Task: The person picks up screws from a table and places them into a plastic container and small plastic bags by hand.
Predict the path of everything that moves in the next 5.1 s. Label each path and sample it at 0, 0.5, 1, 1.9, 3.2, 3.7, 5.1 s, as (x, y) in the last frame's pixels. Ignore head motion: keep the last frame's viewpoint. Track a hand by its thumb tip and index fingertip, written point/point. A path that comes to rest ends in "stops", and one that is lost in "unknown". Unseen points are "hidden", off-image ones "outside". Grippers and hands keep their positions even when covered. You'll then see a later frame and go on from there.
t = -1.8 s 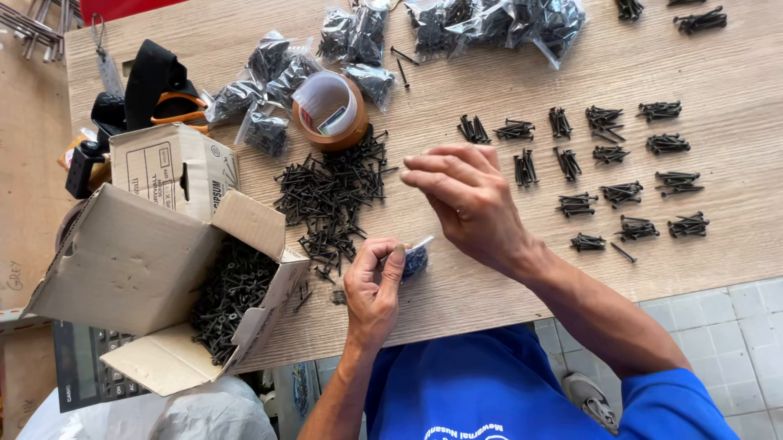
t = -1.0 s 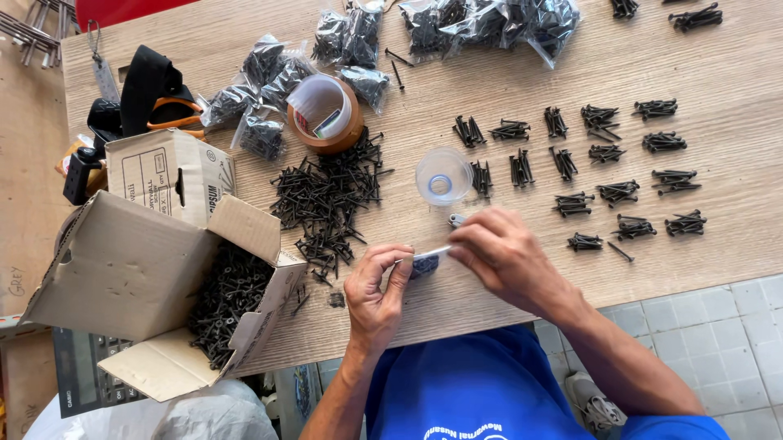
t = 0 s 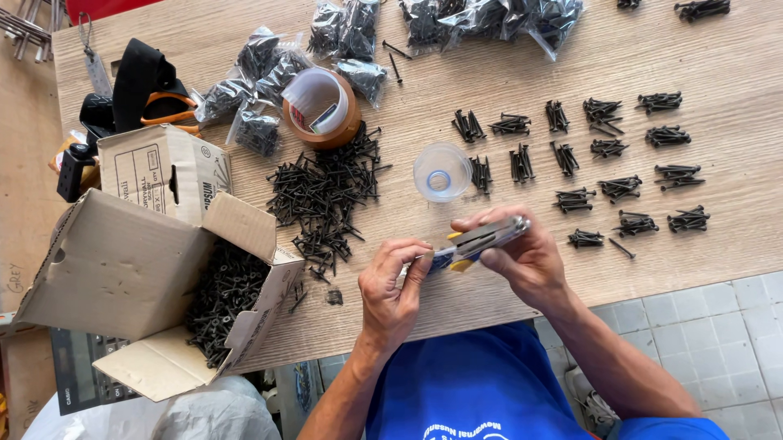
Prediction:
silver and yellow stapler: (487, 238) (502, 220) (495, 240) (492, 242) (480, 234) stops
small plastic bag of screws: (440, 259) (444, 258) (448, 263) hidden (443, 270) (489, 276) hidden
left hand: (429, 254)/(430, 254) (429, 254)/(432, 254) (439, 257)/(441, 255) (464, 272)/(464, 268) (412, 265)/(420, 264) (434, 278)/(436, 259) (408, 236)/(408, 232)
right hand: (478, 256)/(482, 226) (500, 211)/(475, 196) (489, 221)/(486, 238) (482, 220)/(475, 259) (437, 299)/(432, 254) (513, 298)/(500, 239) (358, 103)/(354, 96)

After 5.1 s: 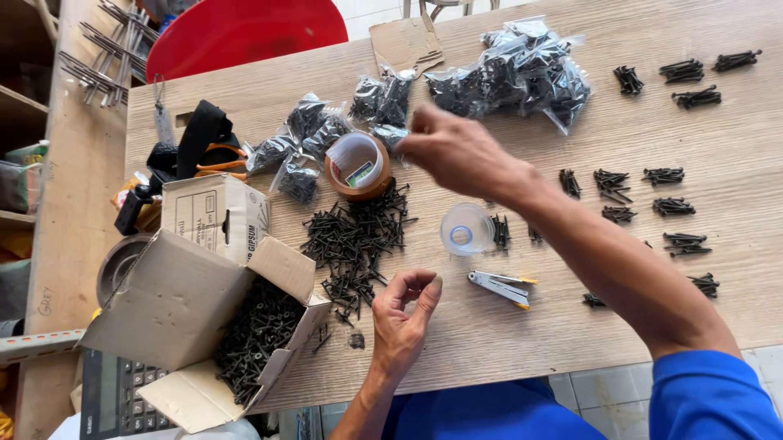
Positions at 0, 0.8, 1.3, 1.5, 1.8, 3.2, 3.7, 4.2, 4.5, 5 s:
clear plastic bottle-top funnel: (467, 230) (471, 228) (473, 228) (481, 218) (495, 281) (470, 286) (452, 286) (442, 275) (441, 265) (448, 263)
small clear plastic bag: hidden (385, 248) (431, 304) (424, 306) (428, 303) (452, 338) (432, 352) (411, 345) (408, 335) (418, 326)
bunch of black screws: (500, 232) (500, 232) (500, 232) (500, 232) (500, 232) (500, 232) (500, 232) (488, 224) (485, 226) (464, 235)
left hand: (438, 285)/(437, 280) (400, 291)/(341, 247) (429, 312)/(417, 319) (436, 313)/(421, 321) (447, 317)/(432, 320) (456, 315)/(460, 295) (452, 326)/(444, 299) (438, 305)/(417, 280) (438, 293)/(418, 269) (449, 294)/(432, 268)
right hand: (400, 164)/(396, 157) (410, 257)/(408, 247) (471, 259)/(472, 233) (483, 253)/(489, 248) (536, 306)/(526, 306) (471, 324)/(472, 274) (513, 255)/(521, 219) (492, 232)/(495, 220) (485, 238)/(488, 222) (461, 249)/(459, 230)

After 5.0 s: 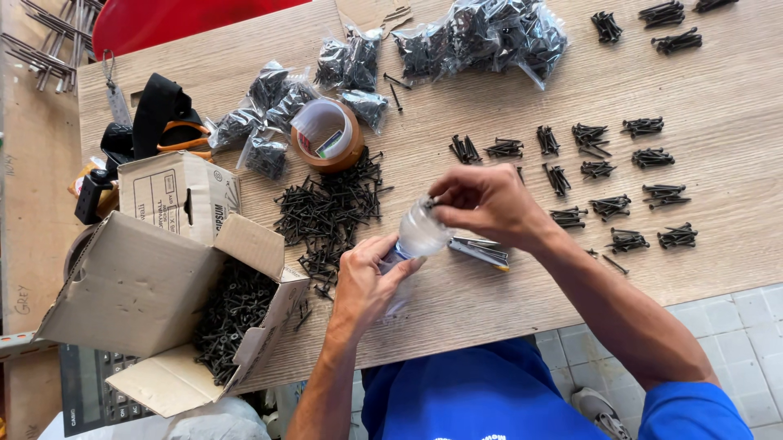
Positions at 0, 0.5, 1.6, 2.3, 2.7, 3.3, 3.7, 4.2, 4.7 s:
clear plastic bottle-top funnel: (422, 231) (383, 265) (417, 229) (387, 253) (375, 265) (416, 236) (415, 242) (428, 223) (433, 225)
small clear plastic bag: (395, 297) hidden (390, 260) hidden hidden (383, 272) (375, 276) (396, 254) hidden
bunch of black screws: (436, 200) (387, 263) hidden hidden hidden hidden hidden hidden hidden
bunch of black screws: (465, 150) (465, 150) (436, 185) (392, 249) (380, 262) hidden hidden hidden hidden
bunch of black screws: (518, 184) (518, 184) (518, 184) (518, 184) (518, 184) (518, 184) (518, 183) (495, 192) (447, 223)
left hand: (424, 263)/(407, 237) (403, 279)/(392, 257) (417, 259)/(397, 236) (406, 269)/(390, 243) (393, 271)/(380, 264) (412, 262)/(396, 232) (413, 270)/(400, 236) (424, 256)/(406, 230) (430, 257)/(419, 218)
right hand: (433, 215)/(430, 196) (473, 149)/(472, 137) (441, 196)/(434, 182) (435, 214)/(435, 203) (444, 195)/(442, 188) (431, 230)/(430, 220) (516, 193)/(522, 179) (488, 200)/(486, 185) (463, 212)/(453, 204)

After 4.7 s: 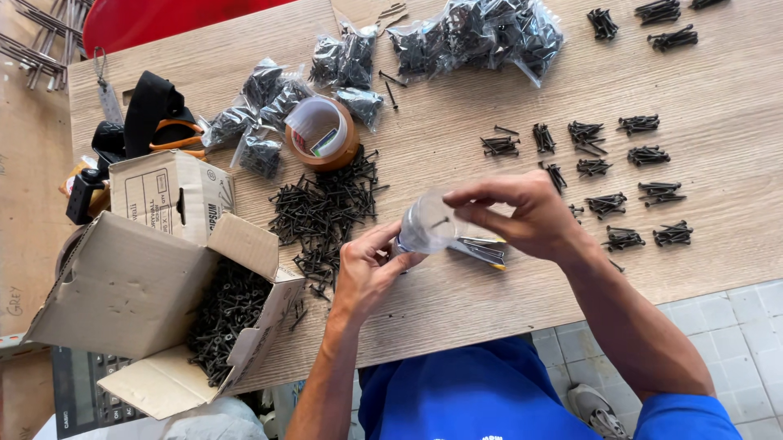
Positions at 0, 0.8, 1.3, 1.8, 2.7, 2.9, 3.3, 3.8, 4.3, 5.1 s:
clear plastic bottle-top funnel: (427, 224) (417, 254) (413, 277) (451, 288) (481, 293) (481, 288) (473, 275) (448, 301) (394, 256) (449, 220)
small clear plastic bag: hidden hidden hidden (401, 314) (444, 312) (441, 308) (429, 300) hidden hidden hidden
bunch of black screws: (440, 221) (408, 254) hidden hidden hidden hidden hidden hidden hidden hidden
bunch of black screws: (579, 255) (579, 255) (579, 255) (579, 255) (558, 266) (553, 264) (525, 262) (443, 290) hidden hidden
bunch of black screws: (566, 217) (566, 217) (566, 217) (566, 217) (566, 217) (566, 217) (566, 217) (562, 218) (558, 219) (504, 208)
left hand: (425, 255)/(413, 216) (417, 269)/(406, 235) (407, 307)/(396, 266) (435, 314)/(427, 281) (465, 319)/(448, 304) (465, 314)/(452, 295) (460, 303)/(446, 274) (437, 306)/(432, 270) (400, 291)/(393, 274) (434, 244)/(425, 215)
right hand: (457, 210)/(447, 202) (430, 254)/(419, 248) (599, 256)/(591, 240) (604, 284)/(601, 268) (565, 277)/(574, 274) (562, 275)/(569, 271) (525, 275)/(525, 264) (562, 235)/(561, 219) (556, 231)/(565, 215) (501, 221)/(520, 206)

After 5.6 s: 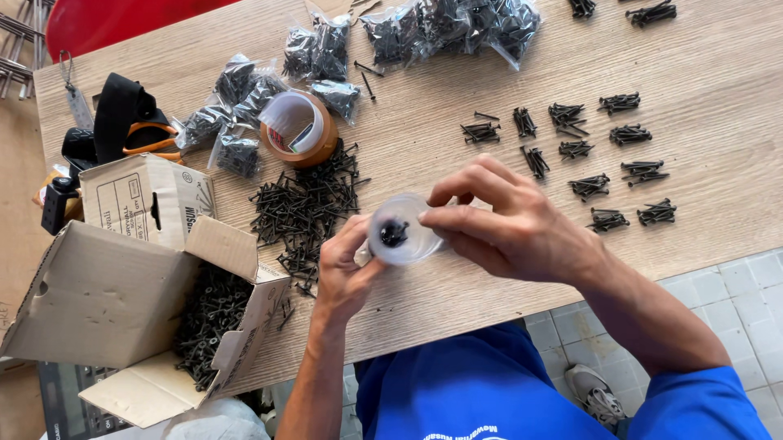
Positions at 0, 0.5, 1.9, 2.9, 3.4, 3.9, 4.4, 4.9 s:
clear plastic bottle-top funnel: (405, 229) (394, 201) (434, 117) stops
silver and yellow stapler: (458, 235) (458, 235) (458, 235) (458, 235) (458, 235) (458, 235) (456, 236) (426, 197)
small clear plastic bag: hidden (398, 248) (398, 209) (402, 212) (394, 218) stops
left hand: (403, 252)/(394, 221) (396, 245)/(393, 230) (375, 196)/(365, 199) (391, 204)/(393, 202) (378, 202)/(365, 190) (396, 220)/(394, 207) (388, 212)/(390, 209) (391, 214)/(393, 210)
right hand: (436, 231)/(421, 223) (426, 233)/(426, 220) (419, 185)/(407, 189) (412, 199)/(408, 195) (407, 215)/(404, 205) (409, 211)/(409, 207) (466, 252)/(460, 223) (425, 213)/(429, 182)

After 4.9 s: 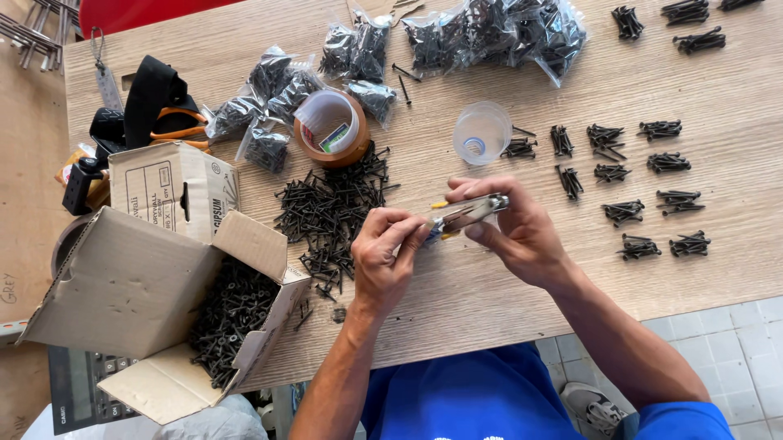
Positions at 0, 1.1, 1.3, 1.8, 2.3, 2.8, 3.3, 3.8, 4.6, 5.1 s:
silver and yellow stapler: (470, 213) (461, 237) (466, 217) (473, 212) (476, 216) stops
small clear plastic bag: (434, 230) (442, 255) (431, 244) (436, 243) (446, 228) (438, 231) (469, 52) (464, 65) stops
small empty clear plastic bag: hidden hidden hidden hidden hidden hidden hidden hidden (352, 151) (414, 224)
left hand: (426, 224)/(428, 221) (467, 262)/(450, 253) (458, 252)/(440, 228) (423, 225)/(427, 222) (419, 247)/(415, 200) (438, 255)/(425, 219) (433, 240)/(427, 204) (416, 222)/(409, 209) (379, 222)/(324, 194) (408, 222)/(393, 224)
right hand: (463, 228)/(470, 197) (457, 245)/(456, 221) (467, 225)/(466, 189) (465, 216)/(464, 192) (459, 248)/(453, 193) (447, 253)/(443, 212) (474, 80)/(484, 54) (380, 113)/(380, 120) (366, 160)/(375, 157) (463, 172)/(472, 139)

